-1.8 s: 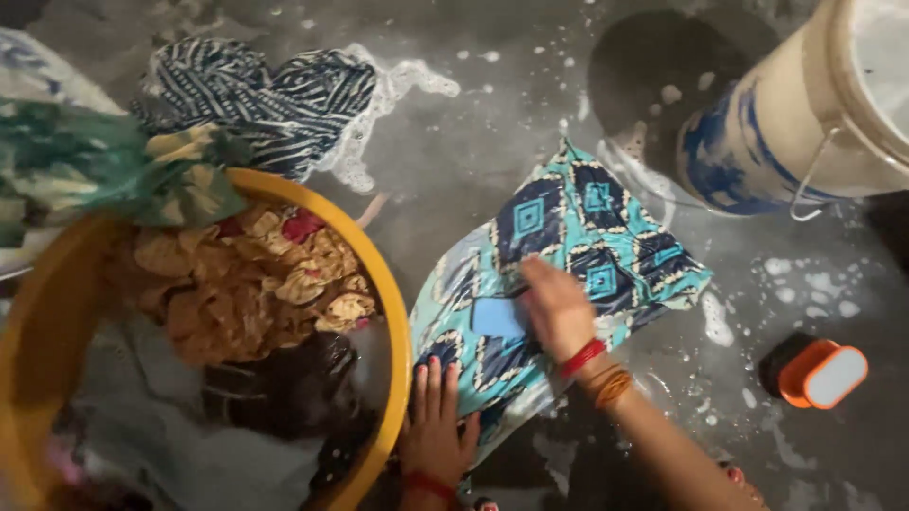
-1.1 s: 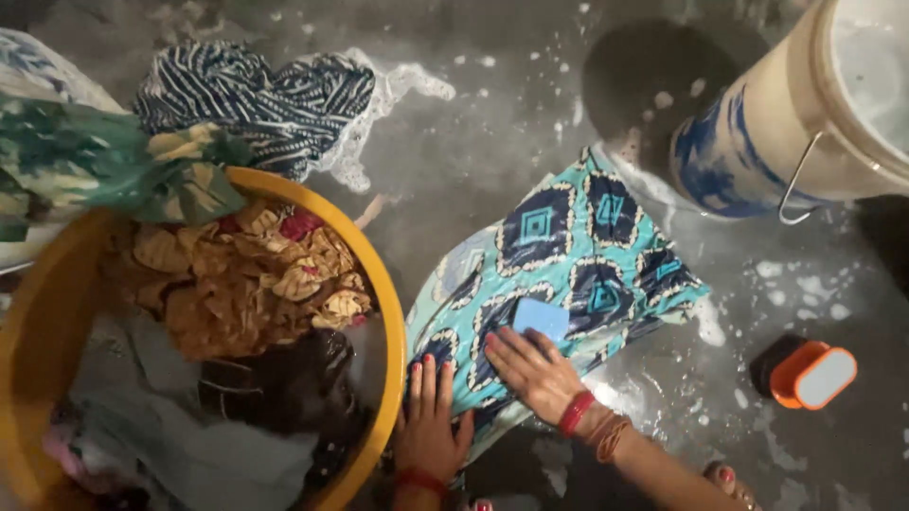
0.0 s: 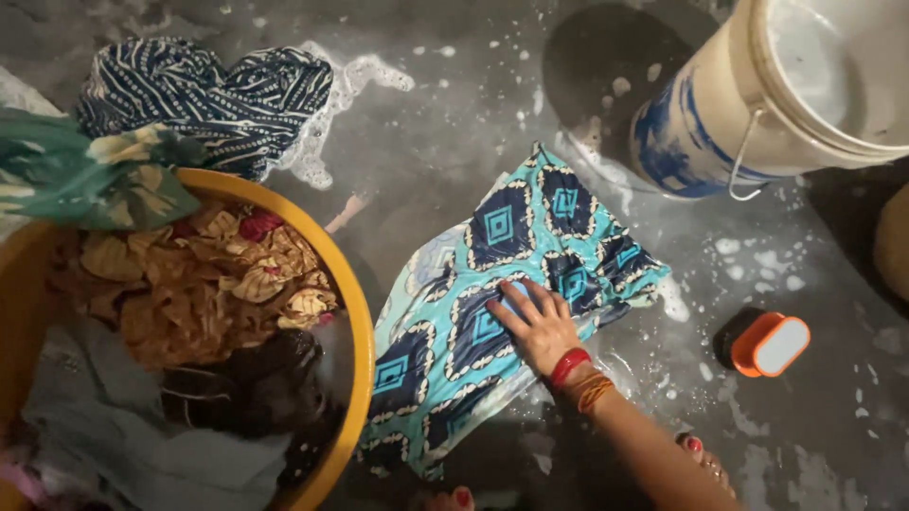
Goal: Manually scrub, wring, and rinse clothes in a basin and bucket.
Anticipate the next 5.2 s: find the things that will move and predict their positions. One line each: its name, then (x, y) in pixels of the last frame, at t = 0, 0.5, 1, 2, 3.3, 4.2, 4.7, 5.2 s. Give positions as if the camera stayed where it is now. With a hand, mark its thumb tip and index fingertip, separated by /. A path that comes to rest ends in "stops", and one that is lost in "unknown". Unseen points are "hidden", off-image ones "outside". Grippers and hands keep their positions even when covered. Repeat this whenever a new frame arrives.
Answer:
turquoise and navy diamond-print garment: (504, 291) (511, 287) (526, 320) (517, 291) (516, 292) (537, 282) (541, 269) (545, 272)
blue soap bar: (514, 298) (533, 315) (506, 346) hidden hidden (523, 267) (530, 268) (464, 256)
right hand: (517, 335)/(490, 305) (517, 327)/(487, 304) (494, 355)/(453, 321) (413, 359)/(384, 358) (454, 317)/(443, 289) (528, 294)/(517, 266) (544, 286)/(532, 261) (483, 280)/(477, 247)

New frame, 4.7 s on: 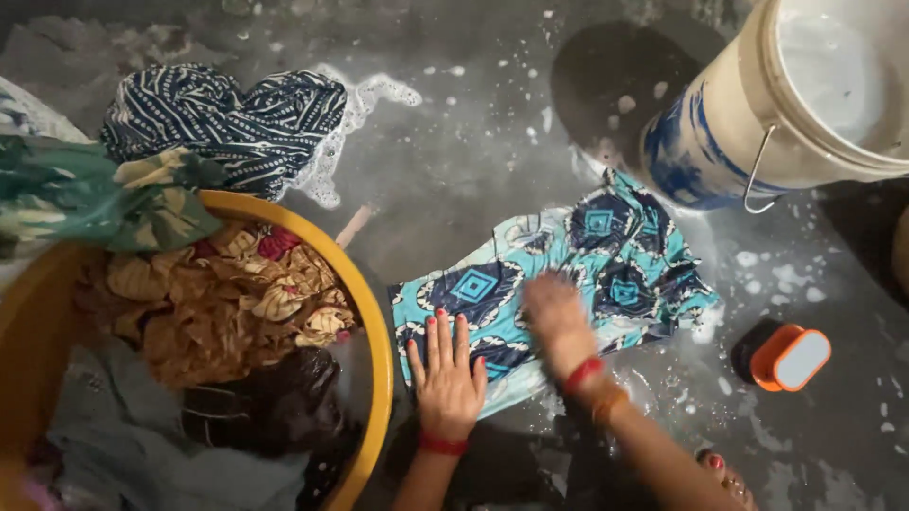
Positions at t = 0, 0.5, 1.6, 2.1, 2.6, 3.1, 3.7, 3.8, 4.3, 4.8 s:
turquoise and navy diamond-print garment: (554, 291) (558, 294) (551, 301) (521, 289) (513, 269) (553, 255) (554, 272) (554, 272) (554, 272) (573, 251)
blue soap bar: (545, 294) (480, 284) (615, 398) stops
orange and white scrub brush: (793, 359) (793, 359) (795, 352) (624, 210) (653, 215) stops
white bucket with blue print: (778, 106) (778, 106) (778, 106) (778, 106) (778, 106) (834, 83) (803, 64) (849, 42) outside outside
left hand: (481, 358)/(457, 314) (481, 337)/(459, 300) (476, 325)/(448, 282) (461, 337)/(425, 303) (484, 376)/(447, 334) (539, 350)/(556, 282) (718, 240)/(719, 205) (673, 277)/(674, 247) (566, 299)/(550, 246) (572, 310)/(543, 271)
right hand: (554, 304)/(542, 279) (493, 299)/(487, 266) (763, 341)/(813, 321) (608, 225)/(602, 196) (703, 228)/(756, 186) (757, 156)/(815, 102) (751, 103)/(800, 61) (759, 96)/(801, 54) (815, 111)/(844, 92) (894, 448)/outside

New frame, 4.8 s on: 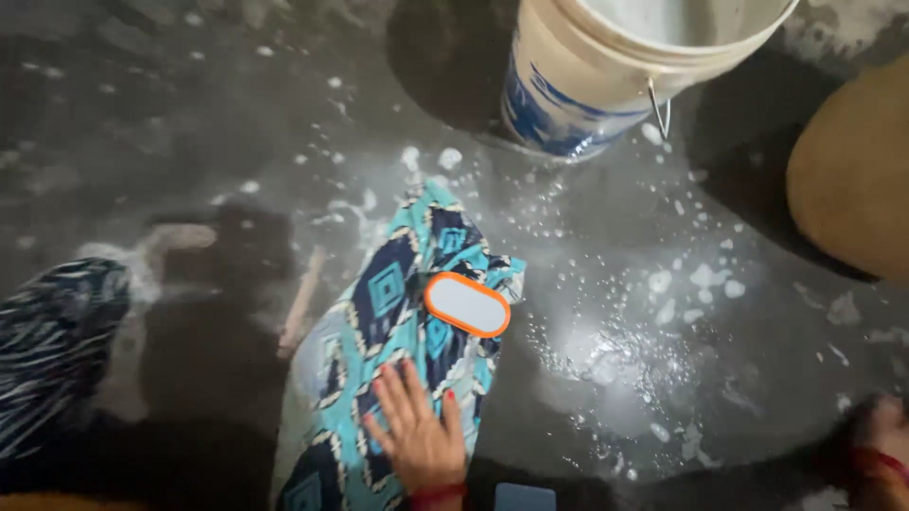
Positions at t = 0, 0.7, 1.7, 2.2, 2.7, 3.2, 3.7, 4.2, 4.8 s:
turquoise and navy diamond-print garment: (398, 355) (377, 368) (345, 350) (355, 352) (364, 354) (348, 367) (326, 379) (335, 414) (372, 491)
orange and white scrub brush: (467, 304) (467, 304) (467, 304) (467, 304) (467, 304) (467, 304) (467, 304) (278, 410) (372, 503)
navy and white striped garment: (57, 352) (57, 352) (57, 352) outside outside stops
left hand: (449, 389)/(403, 360) (406, 408)/(366, 390) (394, 383)/(353, 366) unknown
right hand: (846, 374)/(872, 371) (452, 194)/(470, 146) (418, 165)/(453, 131) (63, 353)/(56, 304) (226, 434)/(171, 434) (256, 232)/(281, 169) (133, 302)/(104, 263) (422, 360)/(374, 322) (407, 340)/(371, 315)

